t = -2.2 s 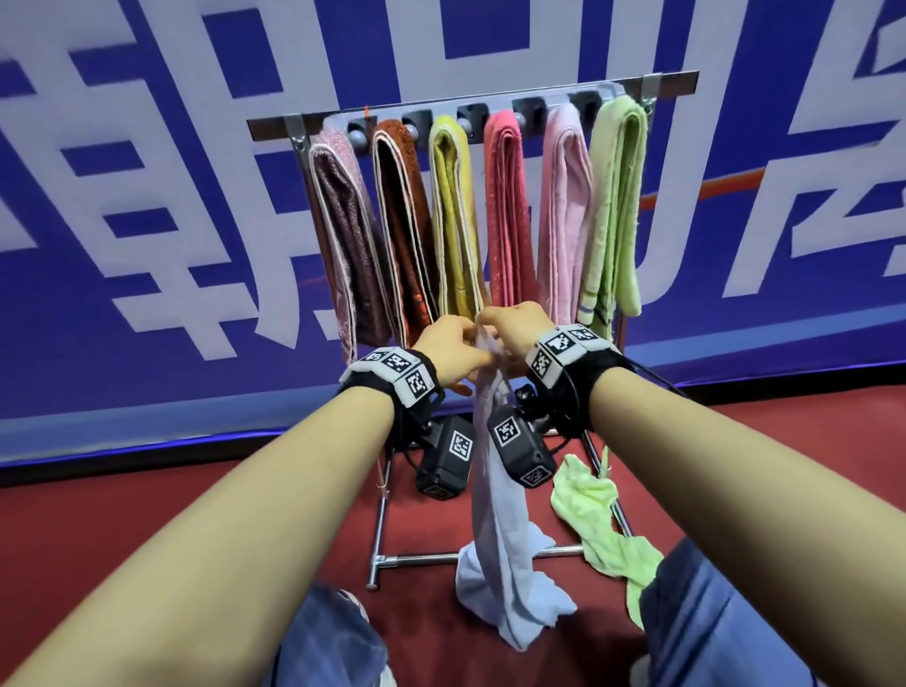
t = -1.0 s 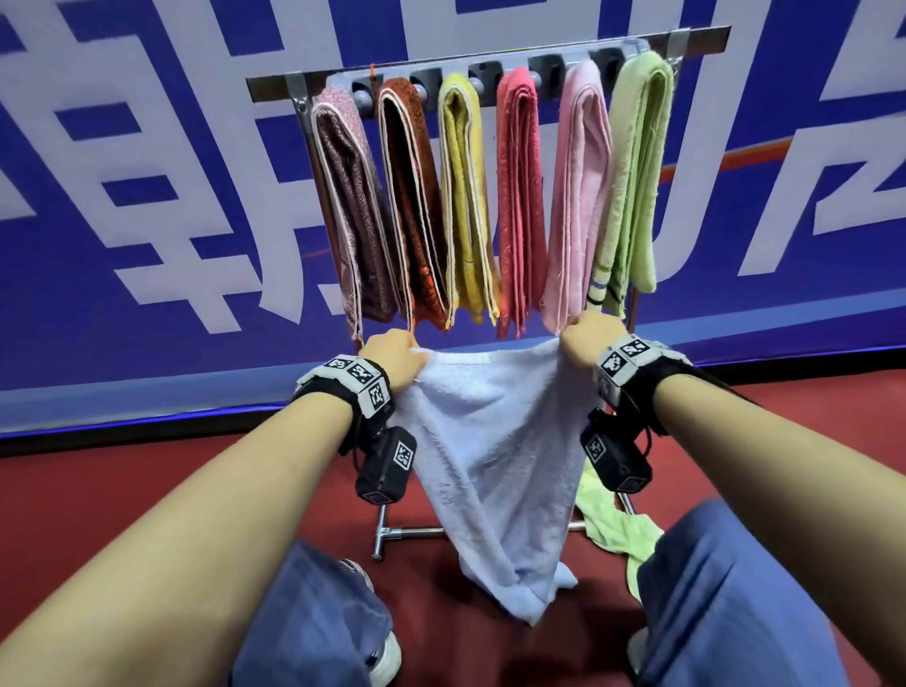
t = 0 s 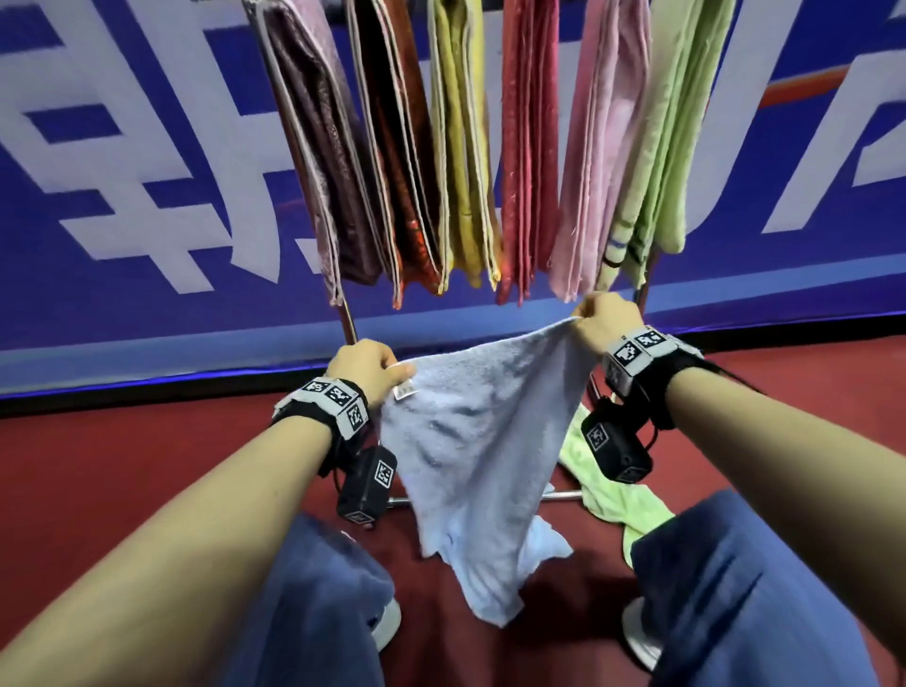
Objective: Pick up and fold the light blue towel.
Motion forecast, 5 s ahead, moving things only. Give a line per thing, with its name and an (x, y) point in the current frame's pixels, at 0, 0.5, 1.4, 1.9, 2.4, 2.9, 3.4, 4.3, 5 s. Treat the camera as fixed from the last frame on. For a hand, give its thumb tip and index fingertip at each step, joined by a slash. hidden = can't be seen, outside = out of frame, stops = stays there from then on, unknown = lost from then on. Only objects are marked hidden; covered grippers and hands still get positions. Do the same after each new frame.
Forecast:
light blue towel: (484, 453) (480, 485) (477, 482) (470, 486) (469, 485) (470, 484) (464, 484) (464, 473) (466, 482)
left hand: (415, 367)/(396, 382) (458, 427)/(450, 432) (470, 432)/(473, 424) (452, 447)/(474, 416) (459, 452)/(477, 423) (452, 446)/(475, 420) (436, 440)/(476, 413) (424, 434)/(466, 425) (435, 455)/(477, 451)
right hand: (576, 327)/(573, 325) (501, 423)/(486, 417) (471, 434)/(472, 430) (460, 443)/(472, 435) (458, 446)/(471, 440) (458, 445)/(472, 437) (465, 458)/(481, 436) (512, 418)/(509, 413) (521, 420)/(516, 418)

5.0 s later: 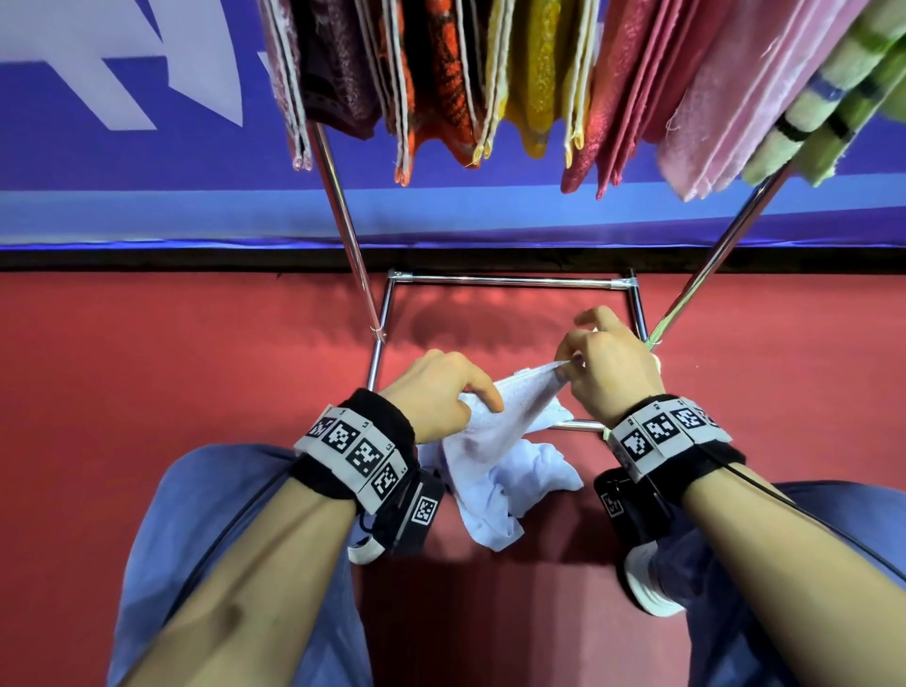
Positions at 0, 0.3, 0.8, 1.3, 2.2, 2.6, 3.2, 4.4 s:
left hand: (446, 405)/(504, 404) (444, 406)/(505, 391) (452, 401)/(490, 372) (480, 400)/(482, 340) (473, 416)/(520, 367) (465, 412)/(505, 367) (490, 400)/(497, 381) (517, 385)/(494, 374)
right hand: (568, 366)/(561, 362) (572, 363)/(563, 353) (523, 398)/(522, 393) (504, 395)/(502, 388) (529, 382)/(522, 341) (513, 392)/(510, 372) (518, 382)/(524, 363) (502, 377)/(512, 363)

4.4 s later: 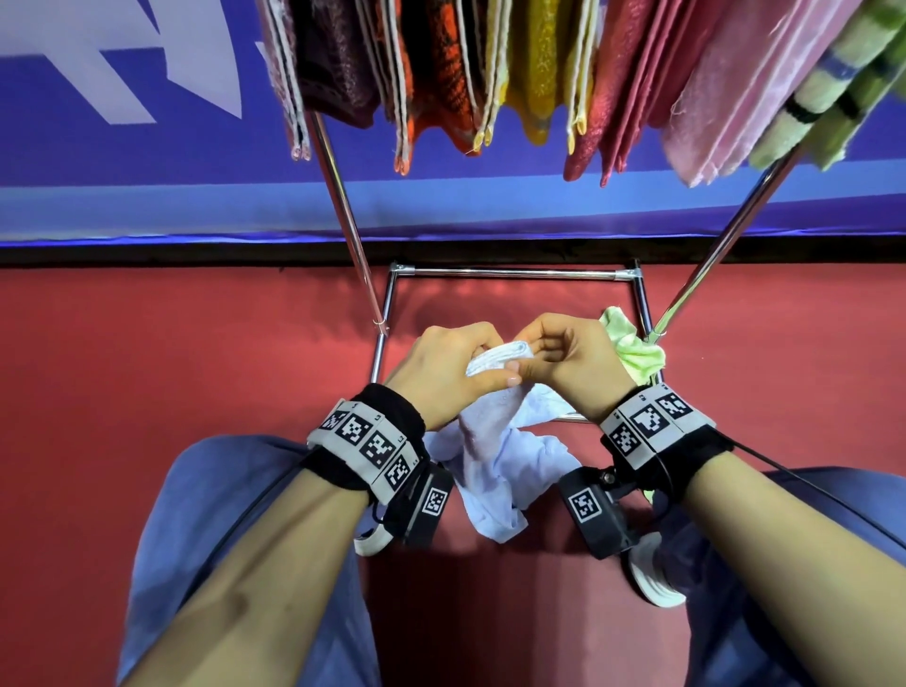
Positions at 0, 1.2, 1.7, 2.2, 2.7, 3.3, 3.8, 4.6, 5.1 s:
light blue towel: (486, 432) (583, 596) (565, 618) (576, 583) (601, 649) (579, 635) (560, 642) (570, 576) (606, 533)
right hand: (504, 369)/(514, 354) (631, 181)/(653, 161) (492, 438)/(637, 342) (603, 307)/(688, 288) (655, 289)/(725, 211) (643, 330)/(763, 267) (649, 298)/(761, 245) (723, 165)/(688, 304) (758, 138)/(770, 339)

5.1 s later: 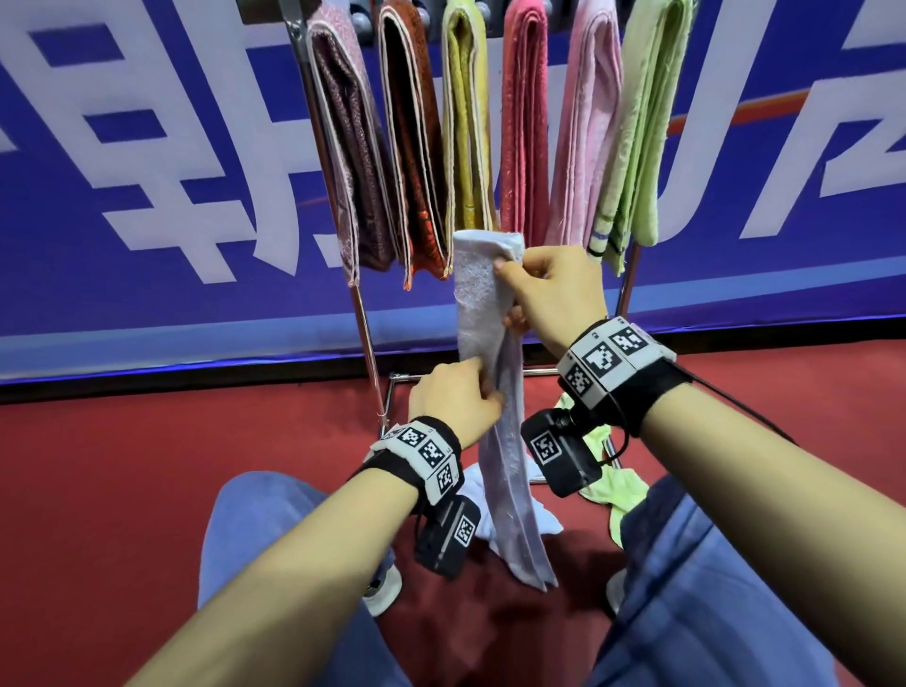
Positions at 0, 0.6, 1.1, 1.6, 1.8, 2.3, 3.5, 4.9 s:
light blue towel: (504, 404) (498, 418) (500, 419) (498, 412) (497, 414) (507, 404) (467, 337) (474, 330)
left hand: (494, 390)/(480, 392) (518, 391)/(492, 395) (520, 389)/(491, 396) (476, 392)/(463, 391) (483, 394)/(468, 385) (524, 411)/(500, 387) (492, 380)/(482, 367) (504, 358)/(480, 343)
right hand: (499, 254)/(511, 296) (496, 264)/(506, 281) (500, 271)/(509, 286) (501, 272)/(518, 295) (498, 264)/(518, 289) (494, 265)/(515, 278) (504, 391)/(519, 385) (505, 385)/(530, 397)

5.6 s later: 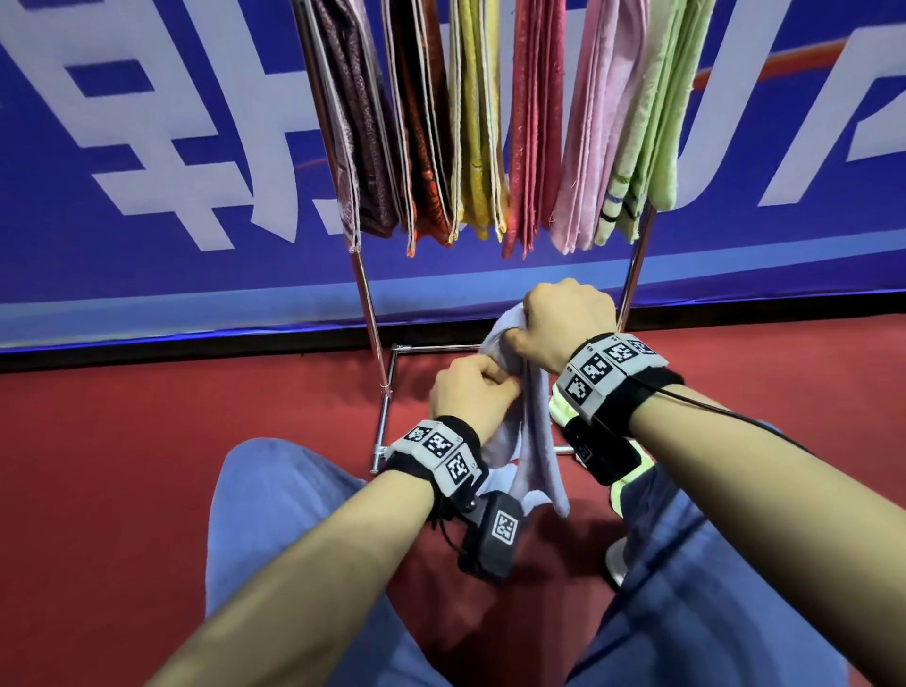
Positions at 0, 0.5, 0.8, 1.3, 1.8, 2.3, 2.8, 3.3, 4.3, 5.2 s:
light blue towel: (521, 365) (508, 336) (504, 345) (514, 332) (490, 320) (485, 393) (478, 412) (494, 376) (501, 383) (491, 381)
left hand: (517, 379)/(506, 384) (486, 343)/(497, 327) (482, 334)/(497, 322) (486, 353)/(465, 387) (492, 338)/(511, 337) (490, 361)/(487, 368) (486, 366)/(479, 371) (484, 396)/(483, 380) (496, 390)/(489, 389) (488, 417)/(490, 401)
right hand: (516, 325)/(540, 321) (498, 332)/(533, 330) (508, 370)/(531, 370) (513, 338)/(536, 339) (498, 353)/(521, 345) (494, 400)/(497, 397) (492, 386)/(481, 402) (496, 390)/(487, 387) (499, 389)/(487, 394) (507, 384)/(492, 397)

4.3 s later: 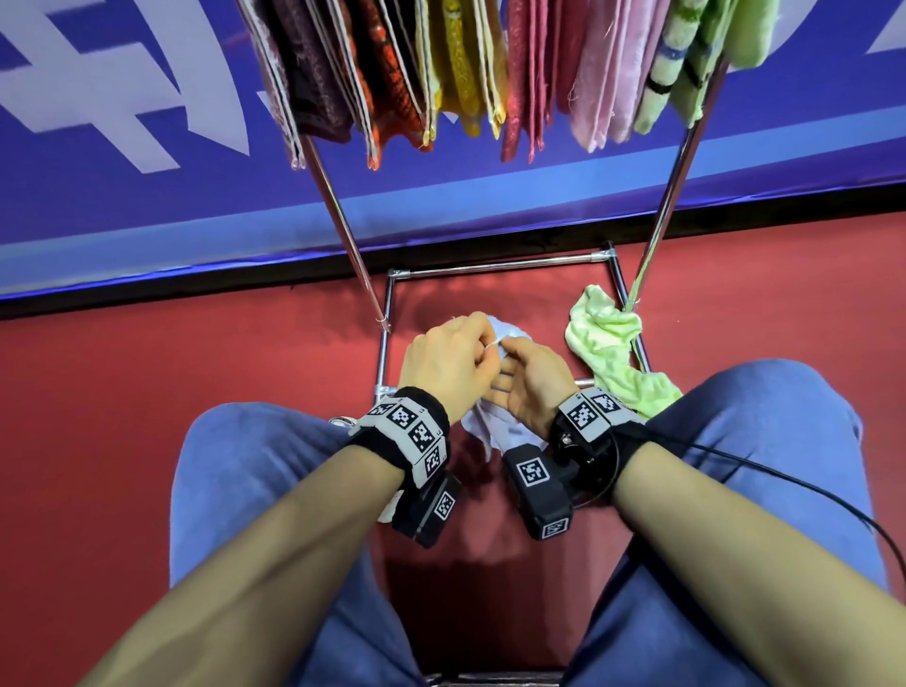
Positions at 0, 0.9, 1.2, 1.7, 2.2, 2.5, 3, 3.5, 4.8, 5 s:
light blue towel: (501, 340) (489, 336) (490, 337) (481, 358) (480, 364) (475, 354) (504, 269) (514, 257) outside outside
left hand: (494, 350)/(486, 350) (486, 383)/(488, 363) (485, 394)/(485, 370) (458, 356)/(446, 341) (473, 363)/(464, 375) (462, 379)/(436, 372) (488, 323)/(479, 246) (472, 317)/(485, 234) outside outside
right hand: (500, 344)/(485, 352) (510, 338)/(491, 356) (515, 332)/(494, 347) (486, 357)/(498, 350) (504, 349)/(501, 347) (505, 343)/(501, 344) (498, 298)/(488, 287) (486, 321)/(493, 308) outside outside

